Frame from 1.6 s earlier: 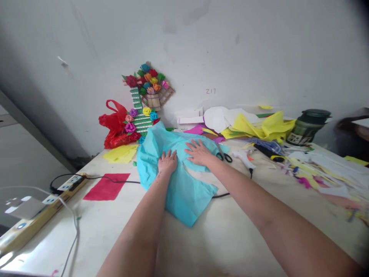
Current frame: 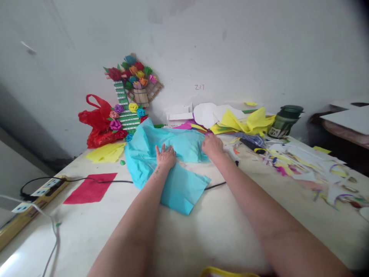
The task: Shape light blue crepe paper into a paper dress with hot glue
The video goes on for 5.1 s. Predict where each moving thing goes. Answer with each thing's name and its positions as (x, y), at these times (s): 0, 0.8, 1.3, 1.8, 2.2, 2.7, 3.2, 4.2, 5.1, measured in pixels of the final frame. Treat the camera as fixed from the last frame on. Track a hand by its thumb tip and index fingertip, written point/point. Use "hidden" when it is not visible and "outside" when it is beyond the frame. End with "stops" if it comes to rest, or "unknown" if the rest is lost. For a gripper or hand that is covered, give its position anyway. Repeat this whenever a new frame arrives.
black-handled scissors: (210, 148) (209, 146) (192, 145) (184, 157) (187, 159) (179, 157) (178, 159) (175, 156) (173, 156)
left hand: (175, 152)/(175, 147) (177, 157)/(174, 150) (176, 160)/(171, 150) (175, 161)/(169, 150) (167, 157)/(167, 149) (163, 154)/(163, 150) (166, 157)/(164, 155) (172, 156)/(166, 150) (165, 154)/(166, 154)
right hand: (203, 143)/(204, 140) (209, 146)/(211, 143) (186, 145)/(186, 142) (179, 157)/(187, 162) (183, 158)/(189, 165) (175, 155)/(179, 162) (172, 154)/(177, 162) (171, 151)/(173, 160) (170, 152)/(173, 160)

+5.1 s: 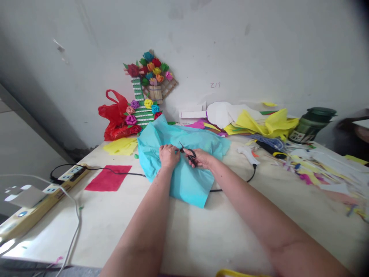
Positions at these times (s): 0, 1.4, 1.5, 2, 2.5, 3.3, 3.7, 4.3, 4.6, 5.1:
black-handled scissors: (187, 153) (182, 152) (182, 152) (182, 152) (181, 150) (219, 133) (215, 133) (199, 141) stops
left hand: (178, 151)/(179, 151) (176, 151)/(178, 152) (176, 150)/(178, 152) (176, 149)/(178, 151) (176, 150)/(177, 151) (184, 155)/(177, 151) (173, 156)/(175, 148) (181, 154)/(188, 148) (183, 150)/(185, 145) (183, 149)/(185, 143)
right hand: (184, 149)/(186, 157) (174, 147)/(178, 155) (174, 147)/(178, 154) (175, 147)/(178, 155) (175, 146)/(177, 152) (214, 137)/(217, 142) (216, 137)/(217, 134) (203, 146)/(201, 140) stops

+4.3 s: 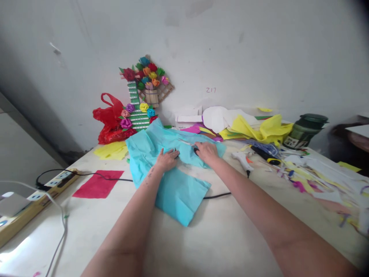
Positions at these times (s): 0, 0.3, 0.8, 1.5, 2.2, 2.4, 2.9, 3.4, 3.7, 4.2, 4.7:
black-handled scissors: (193, 146) (193, 146) (193, 146) (214, 136) (220, 138) (219, 142) (223, 146) stops
left hand: (175, 159)/(182, 153) (176, 155)/(179, 150) (178, 154)/(180, 147) (178, 156)/(173, 148) (176, 150)/(177, 144) (186, 148)/(188, 142) (182, 163)/(190, 148) (181, 159)/(184, 149) (179, 176)/(183, 166) (172, 191)/(179, 182) (170, 166)/(170, 164)
right hand: (197, 151)/(196, 145) (197, 152)/(196, 146) (196, 152)/(196, 145) (214, 141)/(217, 139) (223, 145)/(224, 143) (221, 145)/(223, 143) (191, 166)/(191, 145) (192, 168)/(189, 155) (187, 164)/(183, 157) (186, 166)/(183, 162) (187, 166)/(182, 161)

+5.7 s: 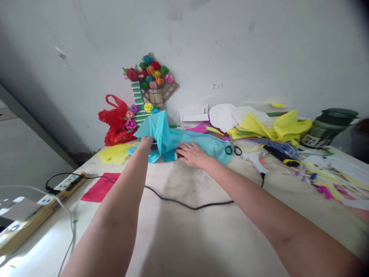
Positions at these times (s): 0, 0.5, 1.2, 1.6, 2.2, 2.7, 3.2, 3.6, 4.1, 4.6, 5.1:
light blue crepe paper sheet: (174, 142) (178, 134) (177, 136) (177, 135) (176, 136) (176, 135) (175, 133) stops
small folded blue paper piece: (169, 156) (169, 156) (169, 156) (169, 156) (169, 156) (169, 150) (215, 122) stops
multicolored paper craft piece: hidden (181, 153) (181, 153) (181, 153) (181, 153) (181, 153) (181, 153) (181, 153) (181, 153) (191, 153) (192, 152)
right hand: (180, 158)/(176, 151) (172, 134)/(173, 139) (187, 121)/(184, 125) (184, 124)/(185, 124) (178, 142)/(180, 140) (172, 151)/(172, 153) (220, 125)/(220, 126) (187, 161)/(185, 148) (197, 143)/(195, 145) (199, 141)/(196, 143) (199, 142)/(196, 142)

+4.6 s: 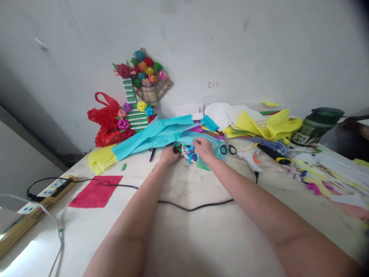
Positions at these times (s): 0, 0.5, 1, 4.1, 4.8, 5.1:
left hand: (180, 153)/(177, 147) (177, 153)/(179, 148) (174, 153)/(175, 151) (187, 146)/(185, 146) (186, 148)/(186, 148) (188, 145)/(187, 148)
right hand: (194, 141)/(191, 143) (194, 142)/(191, 141) (198, 139)/(197, 141) (192, 152)/(187, 151) (196, 156)/(189, 153) (196, 156)/(190, 153)

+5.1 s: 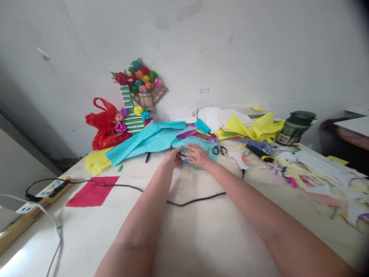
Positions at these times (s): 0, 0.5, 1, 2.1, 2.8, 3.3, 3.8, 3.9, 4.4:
light blue crepe paper sheet: (163, 138) (160, 137) (162, 134) (161, 136) (154, 152) (157, 154) (157, 151) stops
multicolored paper craft piece: (183, 155) (184, 150) (184, 142) (186, 148) (187, 162) (189, 166) (185, 166) stops
left hand: (181, 146)/(180, 149) (184, 143)/(182, 144) (181, 135)/(179, 134) (182, 140)/(181, 141) (181, 153)/(178, 157) unknown
right hand: (188, 156)/(183, 153) (189, 150)/(186, 145) (172, 171)/(171, 161) (187, 160)/(192, 152) (194, 171)/(198, 165) (195, 167)/(195, 159) (189, 163)/(189, 158) stops

